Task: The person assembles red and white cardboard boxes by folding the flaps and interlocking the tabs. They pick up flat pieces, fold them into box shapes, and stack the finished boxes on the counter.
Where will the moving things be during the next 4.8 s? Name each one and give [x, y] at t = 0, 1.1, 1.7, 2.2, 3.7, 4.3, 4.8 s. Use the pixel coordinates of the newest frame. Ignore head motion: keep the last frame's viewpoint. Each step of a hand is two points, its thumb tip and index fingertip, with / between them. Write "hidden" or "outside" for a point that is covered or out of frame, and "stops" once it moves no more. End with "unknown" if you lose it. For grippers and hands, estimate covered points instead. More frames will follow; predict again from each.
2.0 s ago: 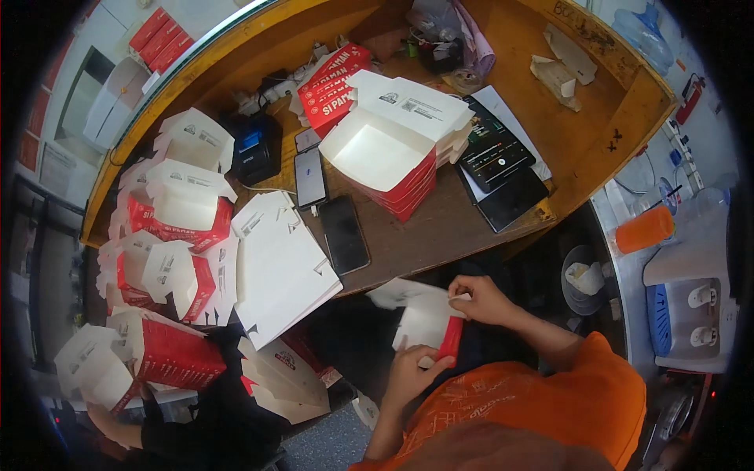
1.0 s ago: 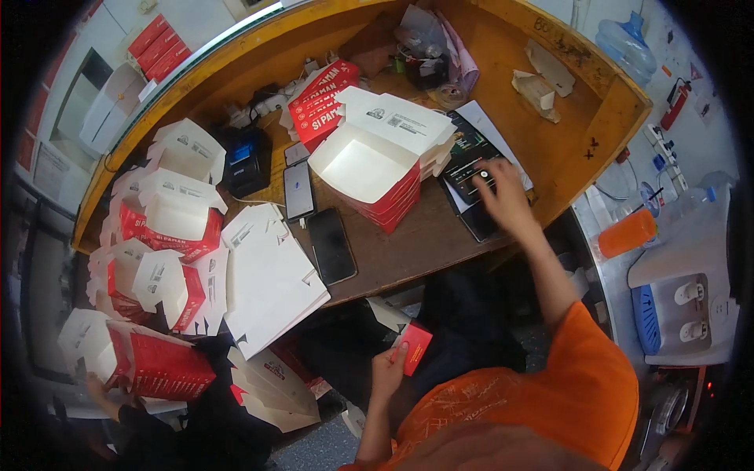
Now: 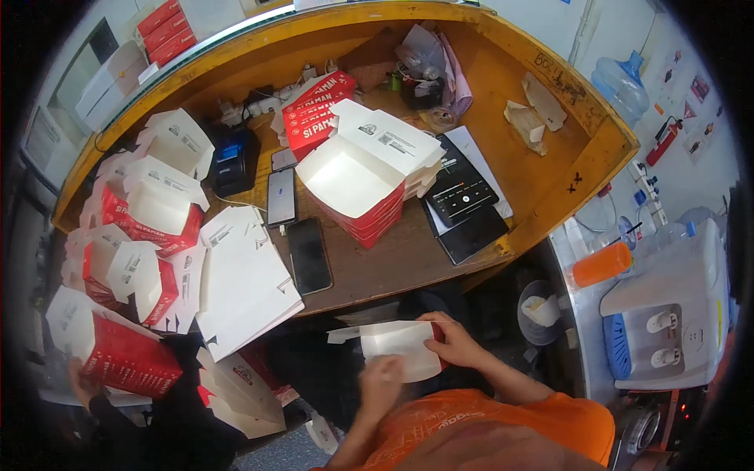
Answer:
red and white cardboard box: [399, 349] [384, 349] [386, 362] [334, 378] [362, 156] [369, 155] [369, 155]
red and white cardboard box: [245, 280] [245, 280] [245, 280] [245, 280] [245, 280] [243, 274] [181, 259]
left hand: [401, 364]/[400, 361] [361, 360]/[345, 354] [383, 381]/[364, 363] [299, 367]/[299, 358] [383, 218]/[400, 176] [265, 330]/[252, 284] [186, 298]/[183, 280]
right hand: [423, 343]/[419, 325] [401, 334]/[404, 323] [404, 353]/[404, 327] [394, 413]/[357, 375] [393, 216]/[386, 204] [393, 300]/[391, 293] [397, 342]/[394, 335]

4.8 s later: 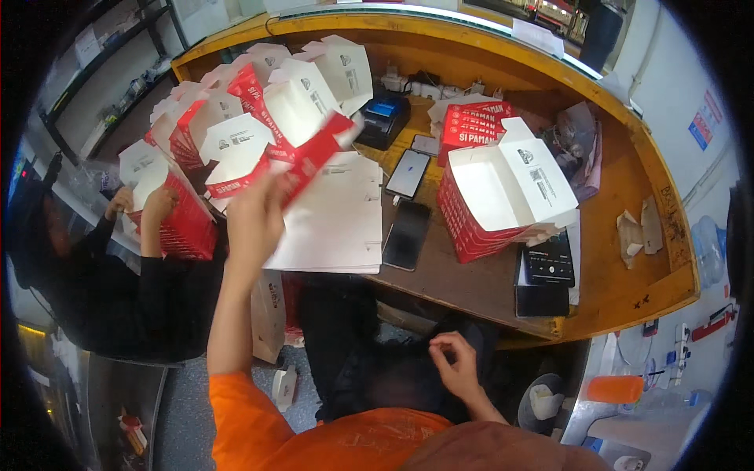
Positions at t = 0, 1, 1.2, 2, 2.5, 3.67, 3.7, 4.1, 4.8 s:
red and white cardboard box: [304, 165] [374, 350] [372, 348] [347, 343] [342, 337] [352, 335] stops
smartphone with lit white screen: [408, 173] [408, 173] [408, 173] [400, 171] [335, 145] [389, 148] [389, 149] [404, 168] [411, 182]
left hand: [289, 199]/[296, 183] [414, 349]/[421, 347] [420, 353]/[428, 351] [410, 192]/[386, 166] [352, 162]/[338, 142] [410, 158]/[372, 140] [409, 159]/[372, 142] [413, 186]/[397, 170] [391, 202]/[399, 175]
right hand: [431, 350]/[433, 343] [443, 363]/[444, 356] [427, 359]/[432, 358] [391, 336]/[391, 337] stops

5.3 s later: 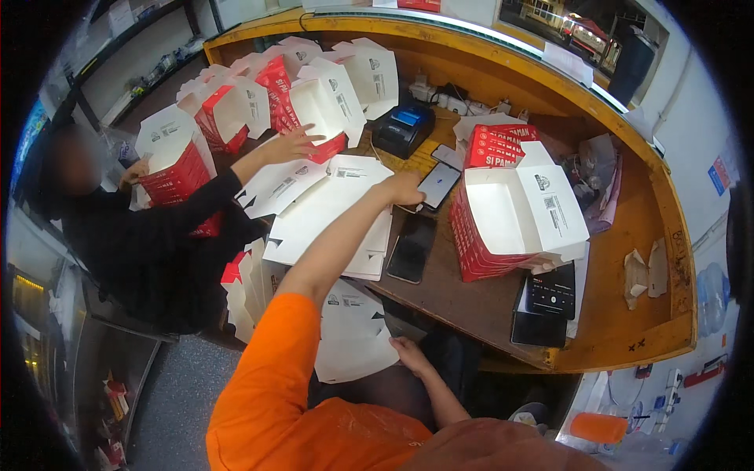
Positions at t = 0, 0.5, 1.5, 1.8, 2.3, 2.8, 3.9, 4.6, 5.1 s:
red and white cardboard box: [351, 334] [357, 332] [403, 330] [394, 342] [398, 344] [399, 344] [393, 332] [397, 334] [402, 307]
left hand: [427, 203]/[418, 180] [437, 214]/[431, 187] [398, 322]/[396, 322] [399, 341]/[401, 332] [399, 341]/[402, 328] [400, 336]/[403, 328] [399, 359]/[409, 331] [398, 361]/[409, 330] [394, 310]/[372, 295]
right hand: [390, 339]/[388, 344] [396, 337]/[394, 339] [419, 329]/[424, 325] [397, 346]/[400, 344] [406, 341]/[411, 343] [407, 341]/[410, 342] [419, 314]/[412, 319] [414, 327]/[414, 325] [435, 313]/[431, 313]

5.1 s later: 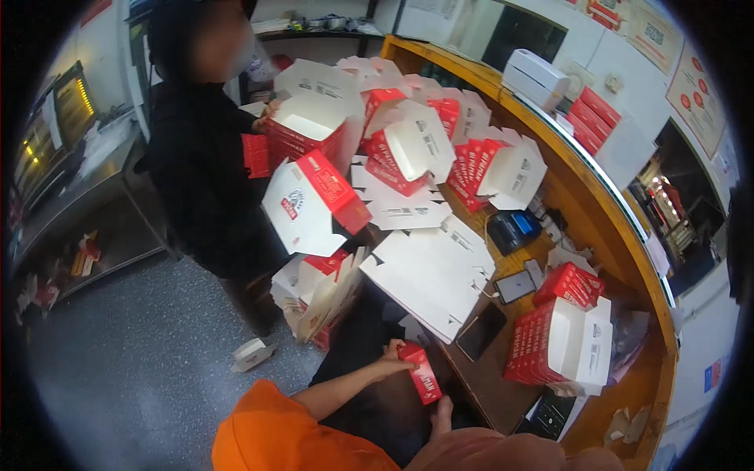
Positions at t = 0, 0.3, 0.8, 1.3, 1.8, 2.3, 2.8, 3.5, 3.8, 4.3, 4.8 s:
red and white cardboard box: [419, 369] [425, 372] [407, 407] [402, 402] [417, 402] [417, 396] [402, 404] [404, 397] [589, 377] [591, 334] [587, 331]
left hand: [417, 368]/[403, 345] [416, 360]/[407, 347] [402, 403]/[387, 407] [402, 399]/[392, 404] [414, 391]/[409, 391] [404, 377]/[403, 388] [390, 378]/[387, 363] [381, 354]/[383, 369] [429, 360]/[447, 336] [555, 362]/[567, 338] [547, 366]/[548, 353]
right hand: [441, 388]/[436, 385] [444, 391]/[443, 389] [422, 411]/[418, 406] [403, 404]/[404, 398] [426, 423]/[427, 406] [434, 412]/[435, 400] [415, 407]/[421, 397] [398, 442]/[436, 398] [539, 431]/[599, 418] [548, 359]/[583, 356] [543, 374]/[548, 370]

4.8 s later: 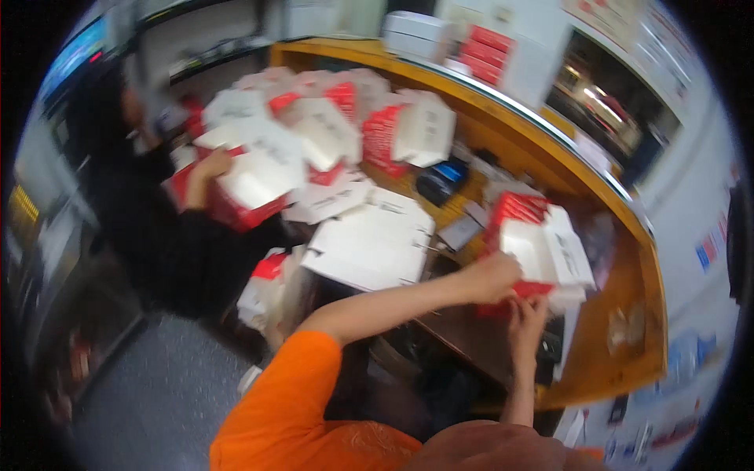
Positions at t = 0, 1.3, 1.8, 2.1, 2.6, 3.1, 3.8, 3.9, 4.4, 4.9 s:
red and white cardboard box: [537, 250] [536, 263] [544, 267] [537, 261] stops
red and white cardboard box: [371, 239] [371, 239] [371, 239] [371, 245] [376, 243] [380, 365] [385, 374] [386, 373] [387, 366] [404, 359]
left hand: [513, 296]/[509, 283] [520, 305]/[545, 297] [511, 256]/[521, 235] [367, 290]/[384, 251] [373, 241]/[377, 240] [422, 424]/[430, 416] [421, 380]/[424, 387] [417, 380]/[422, 382] [422, 385]/[425, 388] [387, 394]/[412, 380]
right hand: [513, 304]/[517, 299] [526, 321]/[525, 306] [517, 314]/[531, 295] [488, 332]/[508, 319] [406, 371]/[411, 361] [426, 421]/[421, 405] [434, 404]/[442, 389] [439, 400]/[449, 387] [427, 391]/[432, 396] [457, 365]/[444, 366]

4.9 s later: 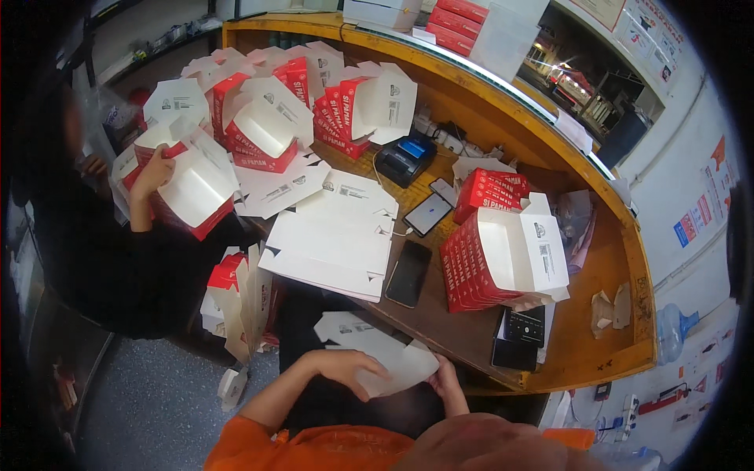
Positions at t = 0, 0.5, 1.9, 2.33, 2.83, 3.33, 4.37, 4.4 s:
red and white cardboard box: [379, 356] [369, 353] [377, 359] [377, 368] [375, 353] [386, 360] [395, 365] [395, 373]
left hand: [367, 393]/[391, 376] [374, 354]/[371, 353] [386, 385]/[384, 355] [381, 399]/[387, 373] [373, 362]/[351, 338] [356, 366]/[355, 348] [375, 363]/[366, 358] [375, 365]/[369, 359]
right hand: [435, 352]/[422, 353] [404, 353]/[401, 349] [387, 362]/[383, 359] [391, 359]/[390, 356] [402, 358]/[402, 353] [424, 363]/[417, 363] [421, 386]/[411, 370] [422, 388]/[410, 373]

